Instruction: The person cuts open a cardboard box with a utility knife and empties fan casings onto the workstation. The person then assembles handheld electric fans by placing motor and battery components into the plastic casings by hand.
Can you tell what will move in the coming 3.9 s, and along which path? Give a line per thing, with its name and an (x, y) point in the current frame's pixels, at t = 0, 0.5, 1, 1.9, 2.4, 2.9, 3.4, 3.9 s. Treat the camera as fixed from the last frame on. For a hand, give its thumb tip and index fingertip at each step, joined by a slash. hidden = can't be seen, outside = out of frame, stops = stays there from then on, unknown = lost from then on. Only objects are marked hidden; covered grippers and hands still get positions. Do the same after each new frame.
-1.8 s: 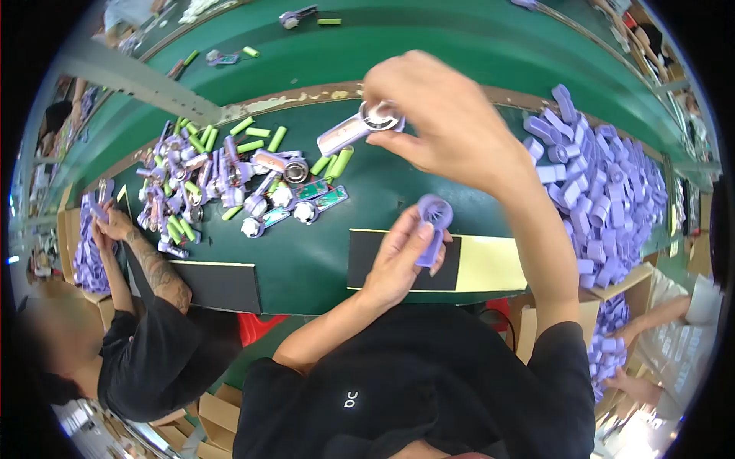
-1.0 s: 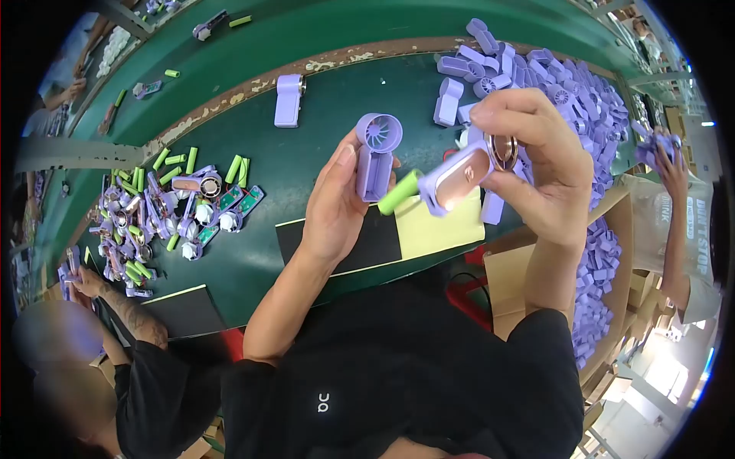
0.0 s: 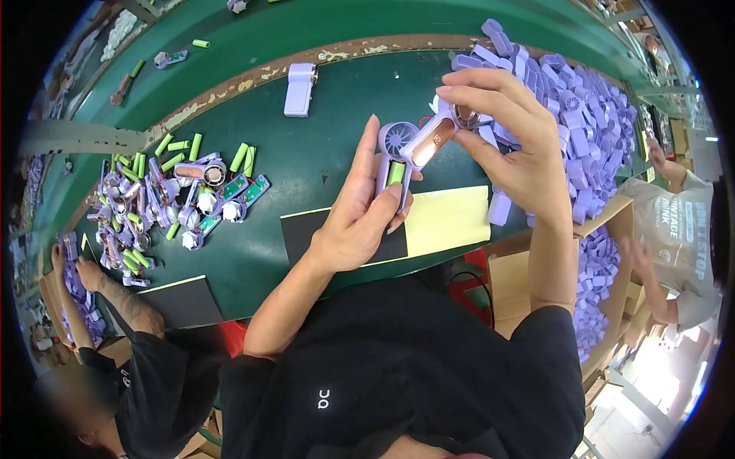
purple fan casing: (395, 161) (388, 154) (384, 156) (402, 177) (362, 166) (361, 166) (374, 167) (379, 166)
fan motor assembly with wired battery: (438, 137) (431, 139) (420, 150) (436, 175) (387, 152) (386, 153) (399, 154) hidden
black foam strip: (403, 238) (403, 238) (403, 238) (403, 238) (403, 238) (400, 220) (412, 201) (384, 193)
left hand: (394, 188)/(373, 118) (389, 178)/(369, 115) (382, 168)/(386, 125) (396, 205)/(381, 144) (363, 184)/(340, 139) (361, 186)/(337, 142) (373, 188)/(350, 139) (374, 203)/(353, 142)
right hand: (460, 131)/(444, 94) (455, 135)/(444, 100) (436, 172)/(431, 138) (417, 180)/(420, 172) (412, 218)/(413, 197) (401, 216)/(402, 204) (426, 206)/(429, 200) (407, 186)/(403, 188)

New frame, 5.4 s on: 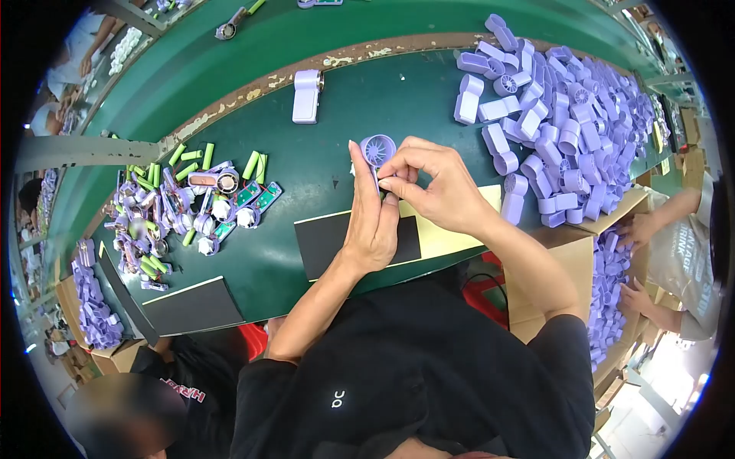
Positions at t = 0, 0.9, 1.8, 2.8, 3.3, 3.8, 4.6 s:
fan motor assembly with wired battery: hidden (409, 148) hidden hidden (421, 164) (419, 170) (441, 154)
black foam strip: (384, 187) (400, 178) (404, 181) (396, 186) (412, 191) (404, 177) (409, 166)
left hand: (386, 194)/(348, 144) (390, 187)/(354, 133) (391, 195)/(364, 136) (387, 193)/(359, 141) (392, 187)/(364, 143) (391, 184)/(365, 138) (392, 173)/(392, 145)
right hand: (390, 184)/(387, 177) (407, 186)/(402, 171) (415, 181)/(416, 176) (399, 180)/(402, 179) (401, 171)/(419, 134) (432, 167)/(433, 162) (453, 154)/(454, 125)

